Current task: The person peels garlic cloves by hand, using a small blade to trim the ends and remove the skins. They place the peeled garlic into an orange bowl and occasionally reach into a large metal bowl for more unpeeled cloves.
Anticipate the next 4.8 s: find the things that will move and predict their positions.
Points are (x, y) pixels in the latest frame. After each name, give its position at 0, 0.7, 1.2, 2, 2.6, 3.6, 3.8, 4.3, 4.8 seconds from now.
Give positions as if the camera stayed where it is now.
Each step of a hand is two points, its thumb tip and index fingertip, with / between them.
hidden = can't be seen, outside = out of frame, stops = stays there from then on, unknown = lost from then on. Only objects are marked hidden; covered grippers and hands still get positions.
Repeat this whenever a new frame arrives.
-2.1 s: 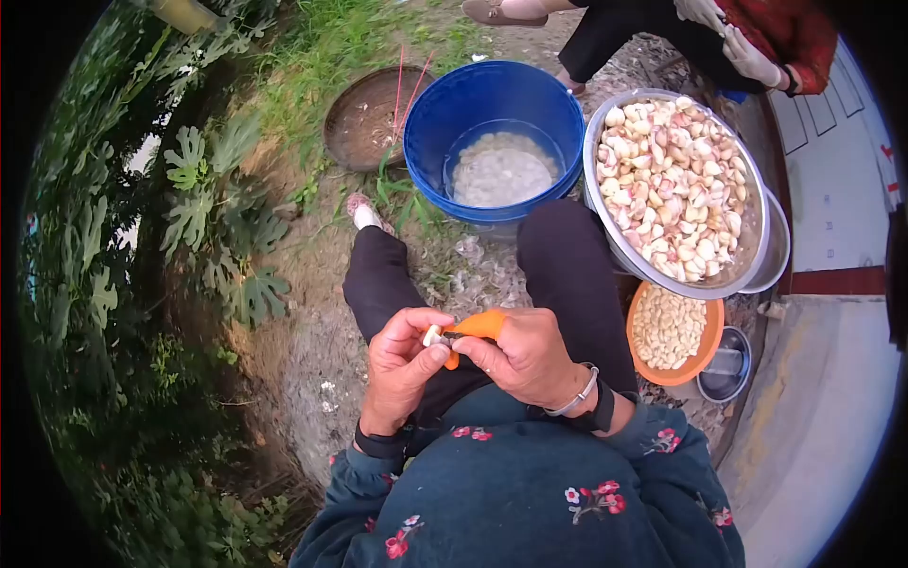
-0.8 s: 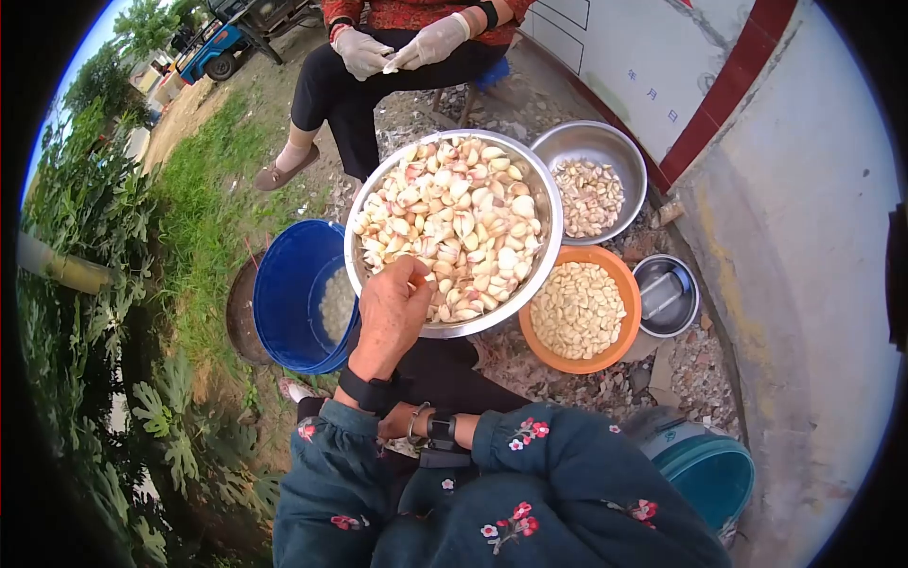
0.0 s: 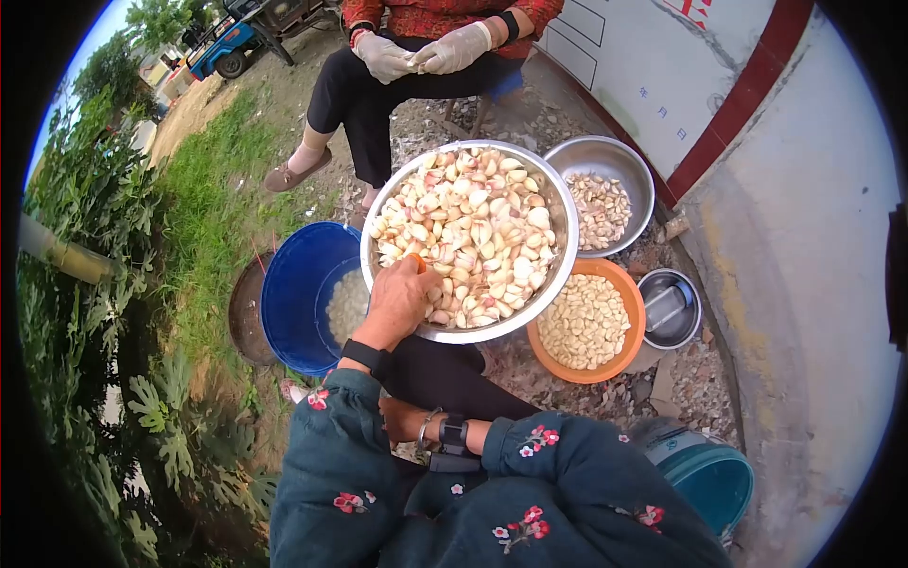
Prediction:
small metal blade: hidden hidden (365, 437) (368, 438) (358, 433) (323, 478) (330, 479) (327, 472) (324, 487)
garlic clove: hidden (301, 385) hidden hidden (222, 556) (313, 489) (321, 488) (311, 479) (285, 479)
left hand: (428, 295)/(437, 287) (303, 399)/(306, 359) outside outside (228, 561)/(213, 538) (313, 490)/(311, 479) (322, 488)/(322, 478) (331, 492)/(302, 463) (277, 491)/(289, 468)
right hand: (378, 426)/(382, 431) (358, 435)/(370, 435) (362, 436)/(375, 439) (365, 435)/(373, 437) (358, 433)/(366, 436) (326, 487)/(338, 473) (332, 485)/(348, 473) (329, 472)/(337, 473) (328, 489)/(331, 477)

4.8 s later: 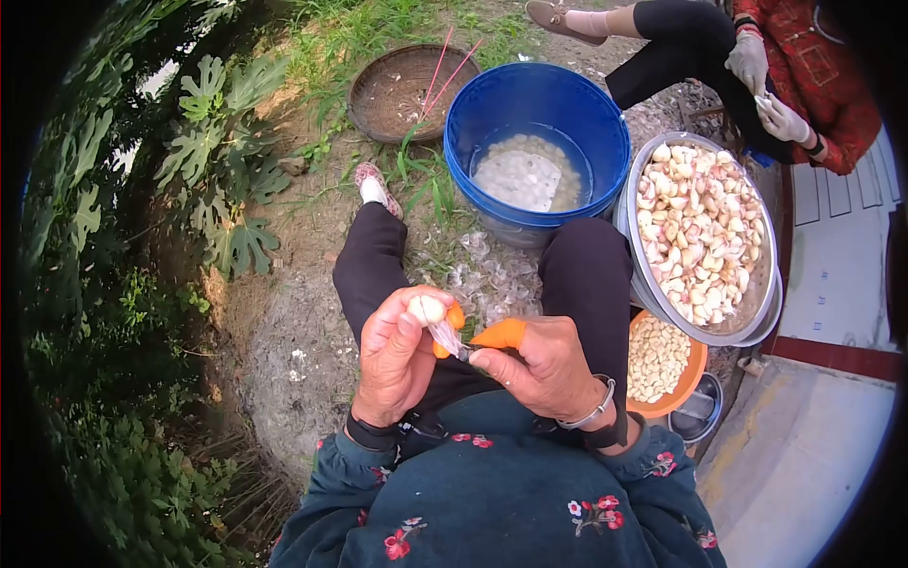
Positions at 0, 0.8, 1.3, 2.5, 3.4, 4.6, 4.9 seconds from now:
small metal blade: (465, 352) (478, 354) (485, 355) (484, 346) (526, 317) (528, 282) (557, 192)
garlic clove: (428, 311) (448, 344) (458, 355) (444, 330) (464, 323) (431, 327) (428, 311)
small garlic clove: hidden hidden hidden hidden (489, 334) (508, 300) (548, 164)
left hand: (403, 321)/(442, 297) (455, 360)/(458, 334) (460, 374)/(467, 351) (432, 334)/(442, 314) (447, 314)/(465, 299) (461, 326)/(457, 323) (442, 325)/(438, 288)
right hand: (475, 361)/(486, 346) (490, 361)/(510, 342) (495, 372)/(516, 358) (472, 371)/(483, 325) (496, 342)/(489, 323) (514, 304)/(518, 310) (554, 202)/(537, 204)

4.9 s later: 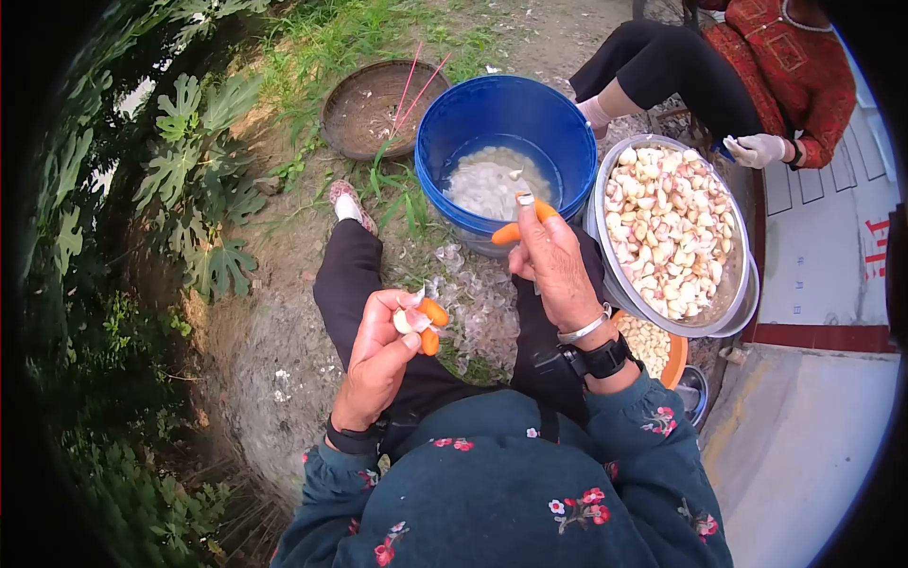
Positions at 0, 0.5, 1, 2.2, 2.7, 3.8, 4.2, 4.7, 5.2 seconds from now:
small metal blade: (525, 200) (491, 259) (454, 323) (488, 315) (468, 342) (475, 289) (480, 287) (483, 293) (471, 306)
garlic clove: (407, 321) (404, 324) (424, 344) (443, 333) (444, 328) (419, 262) (489, 136) hidden hidden
left hand: (420, 334)/(415, 299) (415, 337)/(415, 294) (433, 361)/(423, 327) (434, 338)/(431, 314) (452, 343)/(445, 310) (428, 273)/(421, 217) (499, 142)/(492, 100) (509, 145)/(511, 146) (556, 196)/(560, 165)
right hand: (522, 210)/(506, 213) (464, 332)/(471, 302) (441, 344)/(447, 337) (462, 333)/(465, 339) (464, 349)/(466, 332) (479, 319)/(481, 276) (486, 305)/(492, 302) (484, 310)/(492, 307) (480, 320)/(479, 315)

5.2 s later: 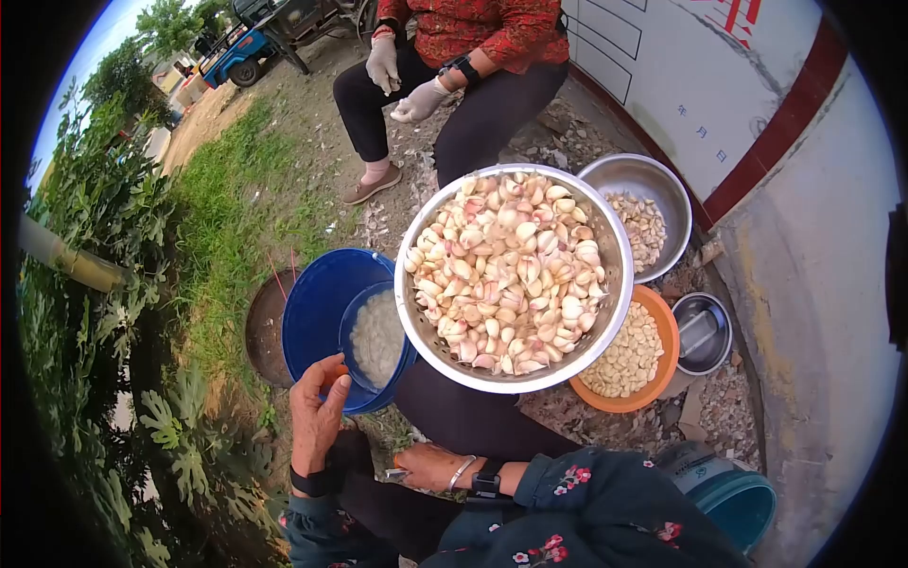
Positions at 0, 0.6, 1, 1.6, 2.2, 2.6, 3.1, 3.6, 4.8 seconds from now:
small metal blade: (396, 473) hidden hidden (365, 513) (379, 525) (414, 493) (336, 537) (361, 542) (357, 528)
garlic clove: hidden hidden (406, 309) (324, 524) (359, 535) (316, 560) (327, 549) (348, 548) (328, 539)
left hand: (354, 385)/(341, 357) (470, 252)/(474, 227) (404, 324)/(398, 289) (329, 523)/(317, 523) (362, 536)/(353, 533) outside/(307, 553) (336, 556)/(320, 533) (357, 554)/(345, 535) (333, 549)/(317, 529)
right hand: (408, 479)/(409, 473) (391, 478)/(381, 464) (394, 478)/(404, 471) (373, 521)/(365, 498) (384, 533)/(409, 523) (414, 495)/(429, 484) (356, 557)/(372, 542) (368, 550)/(391, 537) (365, 543)/(381, 529)

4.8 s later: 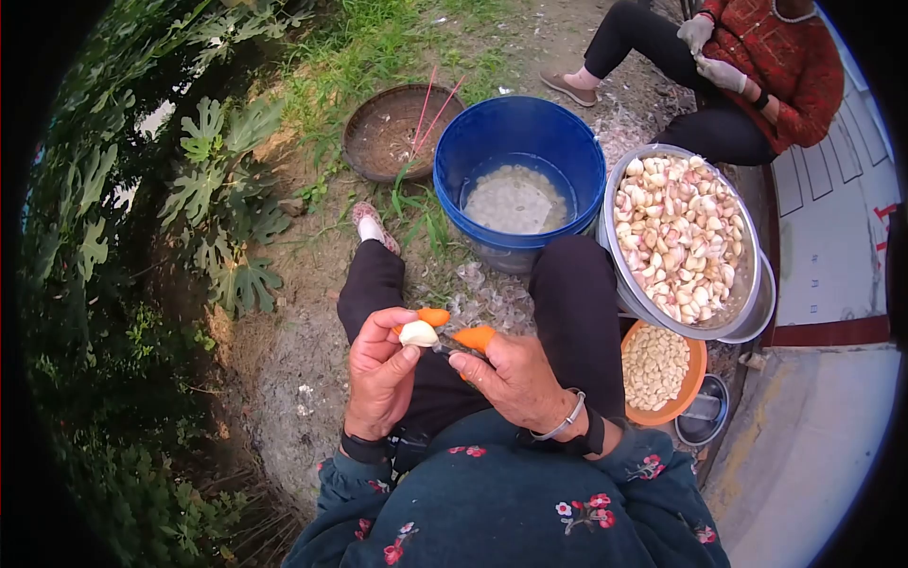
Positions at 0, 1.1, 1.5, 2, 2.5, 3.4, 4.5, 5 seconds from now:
small metal blade: (451, 342) (458, 345) (461, 346) (464, 359) (455, 352) hidden (437, 374) (443, 368)
garlic clove: (418, 335) (425, 345) (437, 352) (441, 358) (432, 351) (391, 337) (413, 362) (416, 359)
left hand: (416, 351)/(411, 315) (420, 351)/(426, 327) (435, 355)/(445, 336) (438, 360)/(446, 346) (447, 369)/(441, 333) (414, 354)/(394, 319) (417, 379)/(417, 350) (423, 374)/(418, 344)
right hand: (453, 364)/(476, 359) (470, 367)/(476, 328) (469, 374)/(481, 350) (473, 374)/(492, 358) (467, 356)/(468, 363) (442, 361)/(453, 329) (454, 385)/(465, 360) (463, 384)/(479, 370)

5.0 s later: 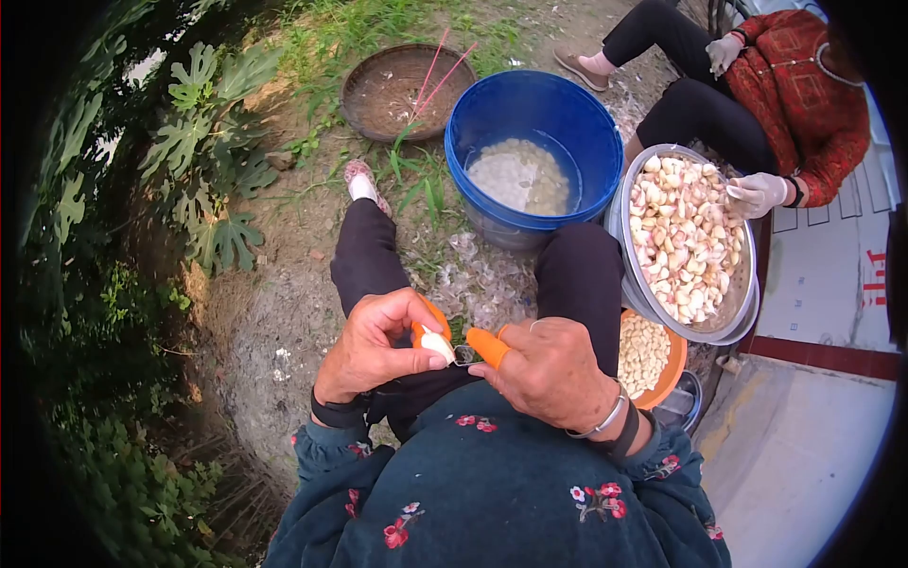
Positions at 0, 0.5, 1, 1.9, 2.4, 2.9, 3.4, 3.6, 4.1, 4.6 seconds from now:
small metal blade: (464, 356) hidden hidden (513, 295) (491, 346) (505, 306) hidden hidden hidden hidden
garlic clove: (437, 346) (449, 353) (445, 331) (477, 327) (448, 287) (507, 157) hidden hidden hidden hidden
left hand: (444, 363)/(440, 330) (456, 370)/(457, 324) (448, 347)/(448, 307) (470, 340)/(483, 300) (442, 294)/(446, 273) (510, 168)/(505, 144) (662, 162)/(666, 160) (679, 178)/(685, 173) (677, 184)/(684, 180) (672, 192)/(676, 172)
right hand: (484, 374)/(503, 361) (495, 345)/(520, 343) (496, 334)/(511, 315) (497, 318)/(506, 325) (495, 353)/(497, 340) (520, 316)/(522, 310) (492, 306)/(491, 297) (483, 299)/(479, 289) (485, 291)/(482, 267) (490, 299)/(496, 300)

